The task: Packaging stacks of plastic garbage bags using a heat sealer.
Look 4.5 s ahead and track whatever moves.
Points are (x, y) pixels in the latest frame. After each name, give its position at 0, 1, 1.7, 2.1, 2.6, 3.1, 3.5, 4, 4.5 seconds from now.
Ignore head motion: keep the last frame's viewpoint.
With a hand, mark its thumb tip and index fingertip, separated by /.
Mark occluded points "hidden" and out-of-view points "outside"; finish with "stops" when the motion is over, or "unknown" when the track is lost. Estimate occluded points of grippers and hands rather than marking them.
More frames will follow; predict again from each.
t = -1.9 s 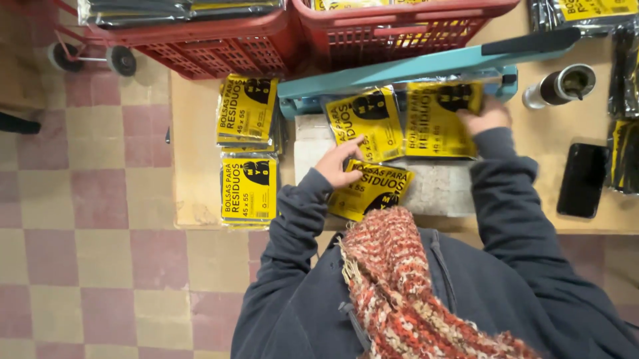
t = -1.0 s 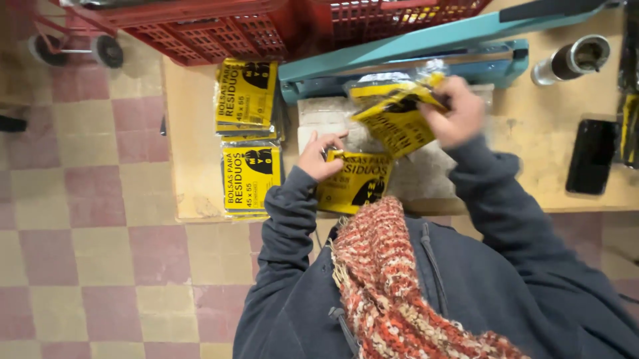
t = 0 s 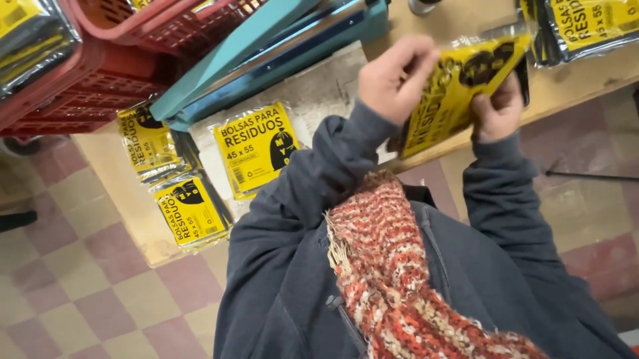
yellow garbage bag pack: (459, 92) (401, 98) stops
yellow garbage bag pack: (256, 148) (288, 147) (238, 155) (158, 191) (247, 243) (274, 145) (268, 143) (271, 137) (275, 123)
yellow garbage bag pack: hidden (278, 182) (278, 182) (292, 156) (273, 176) (349, 126) (353, 110) (359, 106) (349, 91)
left hand: (433, 56)/(429, 47) (256, 133)/(231, 133) (262, 148)/(255, 137) (204, 181)/(194, 177) (264, 232)/(256, 225) (242, 109)/(238, 108) (234, 126)/(226, 129) (234, 114)/(230, 114) (234, 101)/(231, 114)
right hand: (478, 91)/(492, 63) (341, 115)/(340, 97) (331, 93)/(328, 78) (339, 120)/(344, 112) (355, 161)/(355, 157) (330, 88)/(322, 85) (381, 61)/(400, 55) (386, 44)/(391, 42) (380, 22)/(386, 20)

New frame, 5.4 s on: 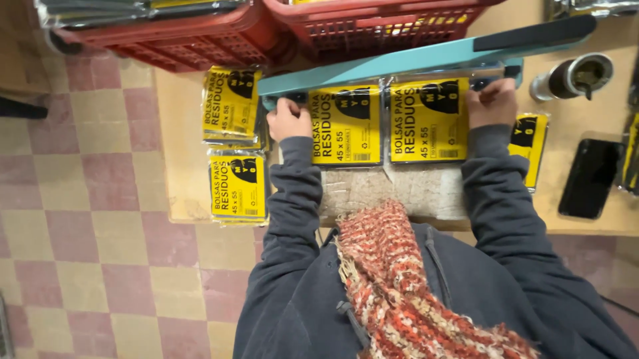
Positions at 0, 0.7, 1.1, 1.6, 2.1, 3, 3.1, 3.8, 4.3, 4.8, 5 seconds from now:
teal heat sealer: (409, 66) (404, 71) (392, 74) (386, 76) (372, 84) (371, 84) (370, 85) (398, 79) (418, 79) stops
yellow garbage bag pack: (429, 120) (422, 131) (422, 131) (422, 131) (422, 131) (422, 131) (422, 131) (422, 131) (439, 111) (441, 121) (386, 117)
yellow garbage bag pack: (231, 103) (231, 103) (231, 103) (231, 103) (223, 109) (237, 106) (238, 105) (239, 151) (357, 177) (344, 184) (344, 182)
left hand: (304, 106)/(296, 109) (321, 116)/(314, 118) (409, 154)/(420, 140) (409, 154)/(419, 142) (218, 125)/(210, 127) (212, 103)/(207, 120) (216, 101)/(212, 113) (218, 160)/(220, 145) (346, 162)/(350, 140) (319, 173)/(327, 137) (317, 172)/(333, 146)
right hand: (471, 90)/(488, 91) (429, 53)/(451, 42) (426, 59)/(441, 47) (426, 63)/(439, 55) (440, 68)/(456, 58) (441, 64)/(456, 55) (441, 65)/(455, 57) (441, 63)/(453, 56) (455, 106)/(486, 87) (468, 109)/(472, 91) (410, 106)/(421, 94)

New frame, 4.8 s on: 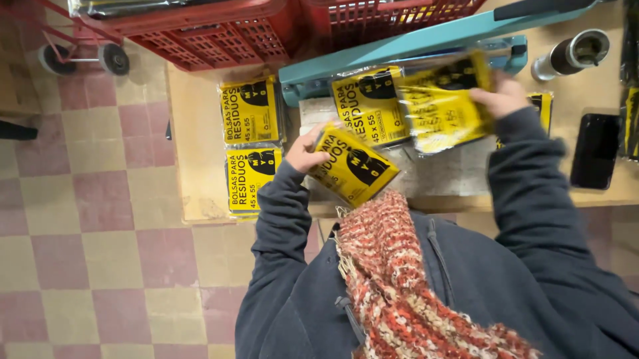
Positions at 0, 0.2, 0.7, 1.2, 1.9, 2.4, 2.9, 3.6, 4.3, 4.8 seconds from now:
yellow garbage bag pack: (369, 107) (369, 107) (438, 113) (534, 137) hidden hidden hidden hidden hidden hidden
yellow garbage bag pack: (446, 102) (392, 101) (445, 111) (536, 131) (529, 116) (489, 112) stops
yellow garbage bag pack: (353, 167) (354, 164) (358, 166) (330, 160) (332, 155) (367, 155) (366, 168) (331, 125) (333, 110) (335, 110)
yellow garbage bag pack: hidden hidden hidden hidden hidden (366, 130) (411, 137) (416, 128) (409, 98) (409, 98)
left hand: (328, 157)/(335, 123) (327, 156)/(341, 131) (333, 155)/(351, 136) (306, 150)/(317, 143) (309, 148)/(315, 135) (342, 147)/(341, 126) (339, 141)/(340, 137) (293, 92)/(290, 89) (294, 87)/(288, 92) (293, 87)/(289, 93)
right hand: (473, 91)/(476, 74) (415, 91)/(425, 81) (463, 118)/(476, 105) (544, 131)/(560, 121) (546, 110)/(560, 111) (405, 142)/(395, 128) (449, 125)/(452, 124) (447, 82)/(446, 83) (451, 51)/(456, 52) (448, 54)/(458, 49)

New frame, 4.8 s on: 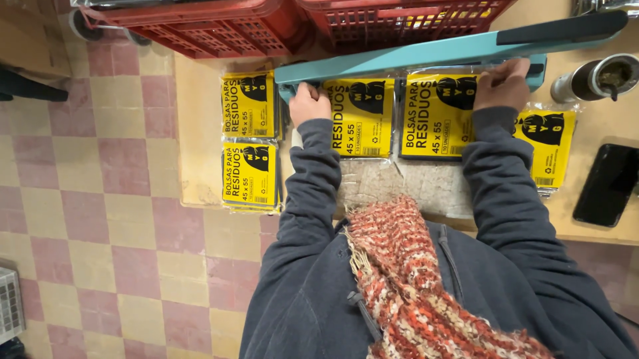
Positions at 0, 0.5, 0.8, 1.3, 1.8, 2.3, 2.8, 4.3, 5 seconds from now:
teal heat sealer: (424, 60) (424, 60) (424, 60) (431, 60) (427, 73) (407, 76) (405, 68) (420, 62) (420, 62)
yellow garbage bag pack: (441, 115) (441, 116) (445, 118) (450, 120) (450, 120) (450, 120) (450, 120) (450, 120) (498, 115)
yellow garbage bag pack: (249, 106) (249, 106) (249, 106) (249, 106) (249, 106) (249, 106) (256, 105) (369, 169) (372, 171)
left hand: (320, 91)/(315, 97) (318, 88)/(312, 97) (334, 93)/(325, 102) (419, 160)/(416, 141) (423, 163)/(426, 150) (279, 127)/(275, 126) (232, 120)/(218, 124) (343, 168)/(351, 147) (349, 167)/(359, 132)
right hand: (489, 72)/(502, 68) (493, 74)/(505, 70) (491, 84)/(509, 79) (488, 64)/(505, 68) (467, 65)/(482, 51) (457, 67)/(472, 54) (466, 55)/(481, 44) (510, 73)/(518, 76) (525, 105)/(533, 88)

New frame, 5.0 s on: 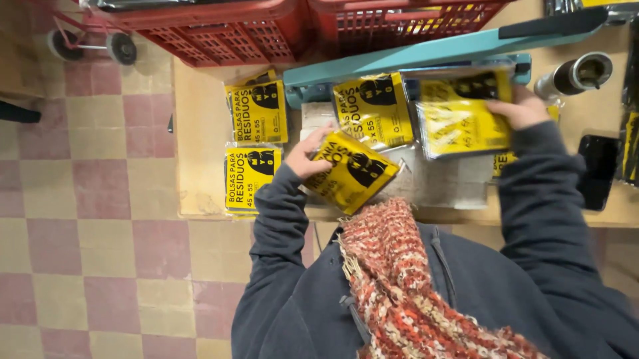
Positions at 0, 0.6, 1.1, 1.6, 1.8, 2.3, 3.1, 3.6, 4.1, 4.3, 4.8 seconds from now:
yellow garbage bag pack: (464, 114) (389, 117) (573, 151) (508, 139) stops
yellow garbage bag pack: (353, 173) (362, 177) (361, 168) (387, 164) (374, 161) (362, 157) (357, 174) (342, 144) (339, 121) stops
yellow garbage bag pack: hidden hidden hidden hidden hidden hidden (361, 158) (423, 137) (424, 114) stops
left hand: (329, 168)/(336, 134) (336, 170)/(345, 143) (338, 158)/(345, 137) (354, 154)/(357, 138) (335, 143)/(343, 137) (314, 140)/(321, 134) (300, 158)/(305, 149) (304, 115)/(307, 114) (303, 91)/(295, 96) (303, 92)/(294, 98) (301, 95)/(294, 106)
right hand: (487, 103)/(494, 88) (403, 109)/(422, 84) (595, 141)/(609, 127) (431, 143)/(417, 137) (426, 140)/(405, 138) (406, 142)/(398, 136) (418, 163)/(412, 157) (468, 89)/(467, 92) (469, 64)/(472, 69) (470, 62)/(473, 66) (472, 71)/(482, 66)

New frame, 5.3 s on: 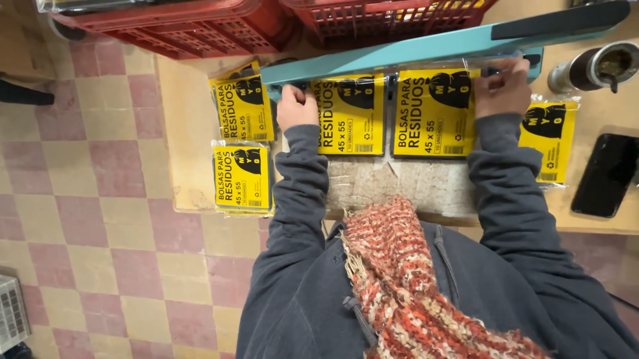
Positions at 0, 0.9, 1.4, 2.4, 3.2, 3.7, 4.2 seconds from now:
teal heat sealer: (419, 55) (402, 64) (396, 69) (386, 71) (393, 77) (395, 72) (414, 67)
yellow garbage bag pack: (349, 115) (339, 125) stops
pair of yellow garbage bag packs: (243, 106) (243, 106) (243, 106) (233, 118) (246, 115) (188, 101) (331, 186)
left hand: (308, 90)/(300, 98) (395, 137)/(384, 129) (407, 150)/(397, 116) (223, 117)/(204, 118) (219, 80)/(214, 77) (130, 111)/(145, 107) (317, 142)/(320, 145)
right hand: (483, 78)/(502, 66) (445, 49)/(459, 38) (442, 54)/(455, 41) (446, 59)/(458, 49) (446, 64)/(463, 55) (439, 57)/(457, 46) (499, 56)/(494, 67)

